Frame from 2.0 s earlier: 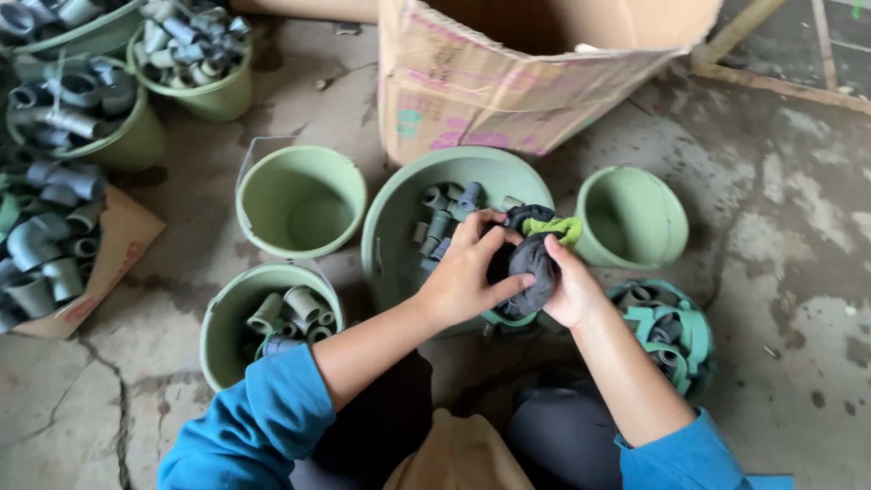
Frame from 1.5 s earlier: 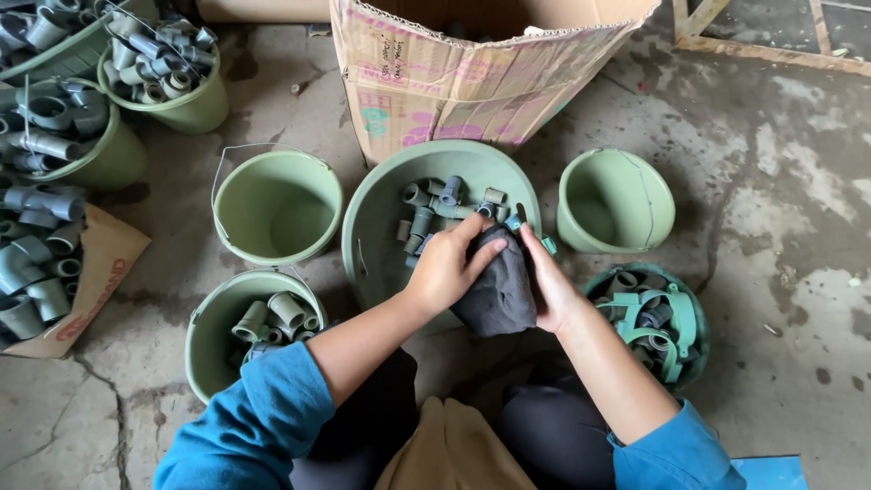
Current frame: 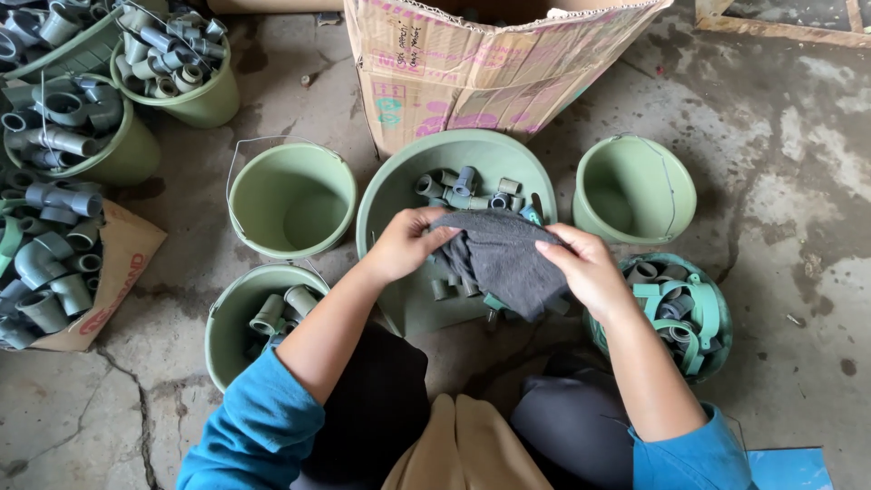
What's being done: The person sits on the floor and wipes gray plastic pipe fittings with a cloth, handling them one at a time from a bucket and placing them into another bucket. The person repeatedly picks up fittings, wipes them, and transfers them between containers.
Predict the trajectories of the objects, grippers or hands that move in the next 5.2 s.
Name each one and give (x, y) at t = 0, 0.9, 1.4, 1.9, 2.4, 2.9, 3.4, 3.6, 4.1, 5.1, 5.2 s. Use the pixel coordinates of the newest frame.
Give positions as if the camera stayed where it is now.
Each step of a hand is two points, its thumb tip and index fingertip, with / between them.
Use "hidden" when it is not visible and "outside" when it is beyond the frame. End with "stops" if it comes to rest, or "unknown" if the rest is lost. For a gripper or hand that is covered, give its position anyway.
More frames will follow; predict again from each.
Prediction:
gray and lime green cloth: (506, 259) (472, 301) (551, 299) (575, 246) (591, 261) (581, 257) (579, 259) (580, 249) (592, 253) (541, 275) (541, 285)
beige-gray threaded pipe coupling: hidden hidden (458, 235) (458, 235) (458, 235) (469, 216) (483, 196) (502, 178) (516, 350) (489, 240) (495, 252)
left hand: (459, 229)/(461, 235) (495, 258)/(499, 257) (528, 284)/(545, 241) (546, 239)/(548, 204) (451, 242)/(442, 221) (456, 246)/(447, 231) (488, 216)/(480, 185) (513, 203)/(508, 164) (511, 353)/(522, 286) (481, 256)/(479, 200) (492, 276)/(495, 219)
right hand: (535, 247)/(529, 235) (509, 268)/(498, 243) (642, 204)/(582, 217) (610, 195)/(574, 181) (611, 215)/(575, 201) (610, 216)/(566, 198) (566, 186)/(552, 206) (572, 191)/(552, 214) (559, 203)/(525, 227) (552, 220)/(509, 232) (549, 219)/(507, 230)

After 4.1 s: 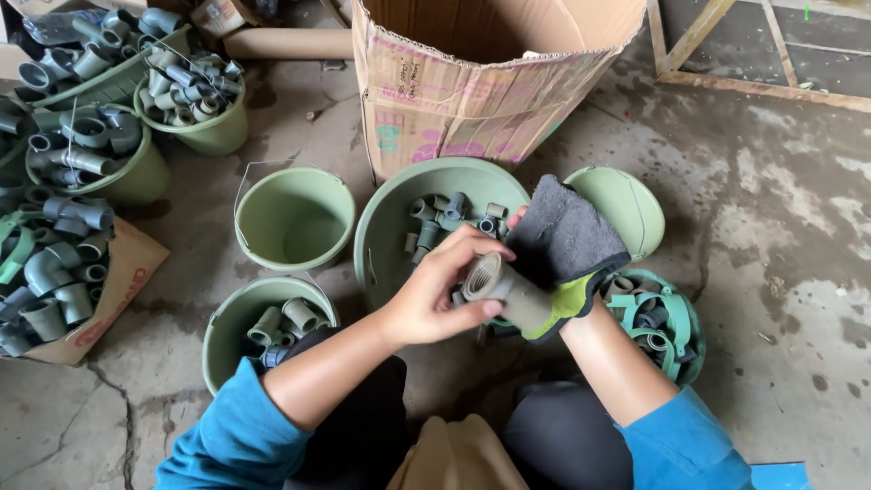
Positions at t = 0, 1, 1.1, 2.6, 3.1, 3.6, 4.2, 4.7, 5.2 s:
gray and lime green cloth: (569, 252) (527, 275) (527, 284) (504, 243) (484, 268) (546, 318) (505, 252) (534, 349) (533, 268)
beige-gray threaded pipe coupling: (504, 290) (482, 222) (486, 234) hidden hidden (496, 256) (478, 234) (490, 293) (488, 248)
left hand: (500, 309)/(508, 256) (475, 244)/(473, 198) (483, 263)/(486, 213) (477, 223)/(480, 238) (459, 239)/(466, 266) (479, 272)/(501, 239) (492, 247)/(477, 238) (493, 338)/(512, 276) (479, 275)/(489, 225)
right hand: (540, 211)/(511, 229) (535, 227)/(498, 238) (532, 226)/(496, 237) (482, 244)/(506, 227) (471, 274)/(479, 241) (513, 233)/(487, 276) (489, 273)/(513, 245) (524, 348)/(497, 319) (572, 254)/(508, 217)

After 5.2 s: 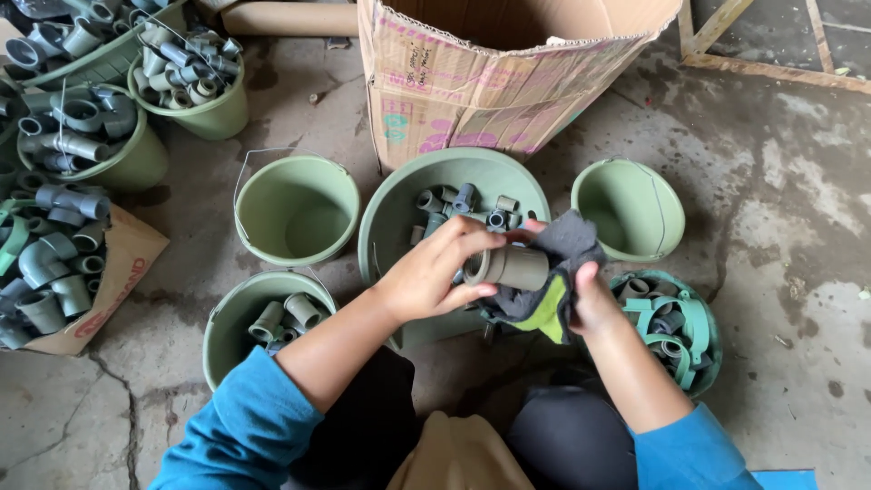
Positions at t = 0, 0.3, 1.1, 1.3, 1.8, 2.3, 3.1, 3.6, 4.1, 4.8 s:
gray and lime green cloth: (551, 279) (543, 285) (550, 268) (526, 267) (531, 301) (525, 259) (510, 326) (513, 301) (529, 304) (522, 320)
beige-gray threaded pipe coupling: (508, 268) (506, 253) (473, 249) (489, 273) (491, 268) (493, 264) (492, 263) (465, 237) (499, 259) (501, 257)
left hand: (495, 292)/(506, 237) (476, 232)/(504, 236) (481, 284)/(465, 225) (500, 299)/(499, 255) (519, 298)/(505, 259) (492, 235)/(494, 255) (476, 251)/(489, 236) (424, 203)/(458, 211) (501, 285)/(494, 242) (486, 279)/(506, 238)
right hand: (597, 269)/(525, 221) (537, 261)/(540, 248) (600, 225)/(566, 194) (509, 277)/(511, 215) (520, 248)/(520, 250) (501, 258)/(527, 242) (525, 224)/(507, 253) (532, 269)/(527, 246) (530, 264)/(537, 252) (524, 268)/(522, 248)

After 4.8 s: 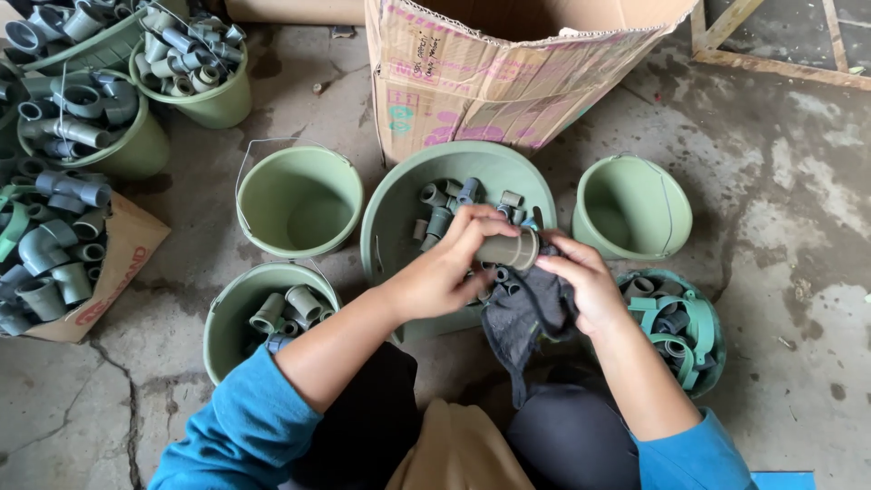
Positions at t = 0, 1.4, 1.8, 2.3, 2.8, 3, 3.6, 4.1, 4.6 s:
gray and lime green cloth: (527, 313) (527, 279) (526, 310) (509, 307) (532, 270) (486, 252) (407, 249) (225, 326) (248, 332)
beige-gray threaded pipe coupling: (508, 248) (478, 236) (486, 275) (470, 280) (493, 267) (467, 262) (378, 244) (268, 348) (262, 347)
left hand: (491, 270)/(513, 228) (489, 252)/(490, 207) (495, 305)/(506, 251) (485, 302)/(472, 302) (486, 302)/(470, 193) (480, 292)/(468, 210) (348, 277)/(345, 246) (264, 342)/(238, 331) (261, 361)/(227, 352)
right hand: (530, 260)/(528, 239) (528, 262)/(534, 243) (511, 298)/(505, 282) (504, 292)/(494, 291) (545, 277)/(544, 257) (483, 264)/(496, 236) (408, 205)/(397, 206) (234, 339)/(218, 315) (208, 316)/(231, 294)

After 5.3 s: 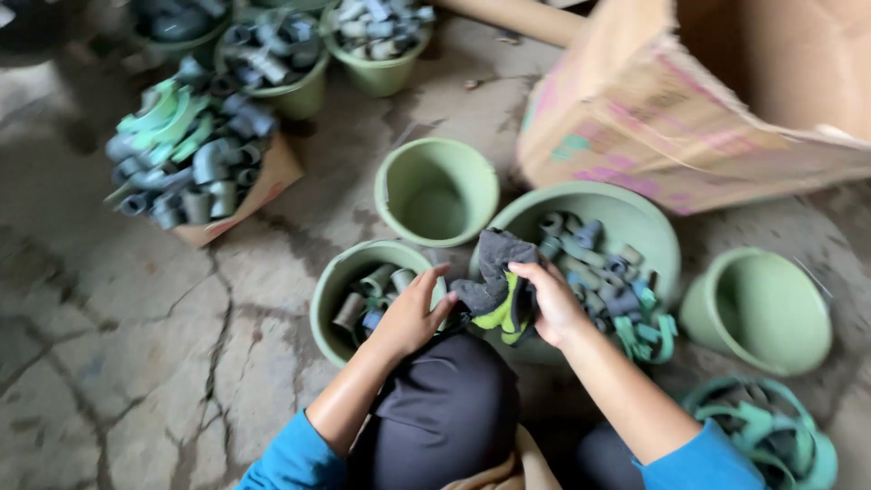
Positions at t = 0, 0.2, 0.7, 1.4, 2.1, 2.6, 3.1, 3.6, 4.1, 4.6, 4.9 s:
gray and lime green cloth: (498, 283) (625, 331) (767, 428) (730, 369) (712, 382) (703, 374) (792, 381) (700, 401) (688, 371) (739, 379) (686, 422)
blue-gray pipe tee fitting: hidden hidden hidden hidden hidden hidden (653, 273) hidden hidden hidden (706, 388)
left hand: (455, 296)/(449, 267) (626, 314)/(627, 277) (783, 417)/(774, 389) (732, 309)/(726, 271) (579, 295)/(580, 283) (612, 305)/(610, 283) (654, 285)/(642, 263) (671, 364)/(707, 332) (719, 384)/(687, 347) (715, 346)/(697, 354) (725, 414)/(718, 367)
right hand: (507, 264)/(505, 250) (636, 318)/(627, 292) (835, 447)/(765, 354) (792, 351)/(728, 330) (797, 384)/(751, 367) (792, 409)/(752, 392) (862, 296)/(804, 279) (756, 333)/(723, 339) (718, 340)/(713, 335) (744, 366)/(762, 358) (754, 331)/(746, 330)

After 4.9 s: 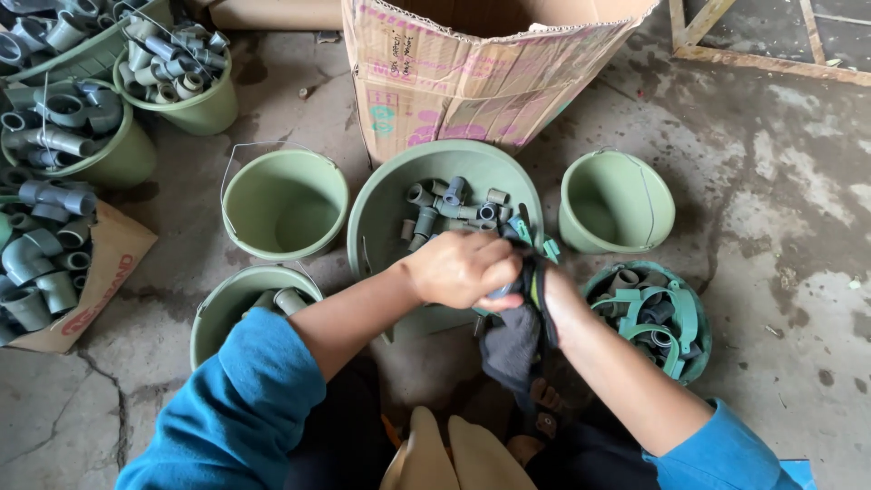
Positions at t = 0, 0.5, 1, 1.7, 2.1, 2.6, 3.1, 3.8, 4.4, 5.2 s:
gray and lime green cloth: (517, 324) (504, 255) (505, 307) (550, 260) (499, 267) (511, 283) (517, 289) (514, 274) (538, 280) (510, 301)
blue-gray pipe tee fitting: (504, 287) (497, 272) (489, 256) (474, 284) (478, 271) (492, 302) hidden hidden (494, 241) (481, 272)
left hand: (520, 304)/(511, 265) (483, 238)/(490, 266) (513, 260)/(495, 233) (480, 280)/(472, 249) (493, 272)/(503, 263) (494, 287)/(495, 277) (522, 286)/(497, 272) (496, 268)/(489, 260) (478, 260)/(481, 226) (472, 244)/(458, 252)
right hand: (537, 222)/(539, 225) (501, 266)/(515, 242) (519, 229)/(502, 238) (597, 221)/(558, 221) (490, 271)/(501, 236) (516, 243)/(531, 233) (524, 238)/(531, 242) (538, 250)/(531, 248) (572, 226)/(541, 233) (484, 297)/(512, 283)

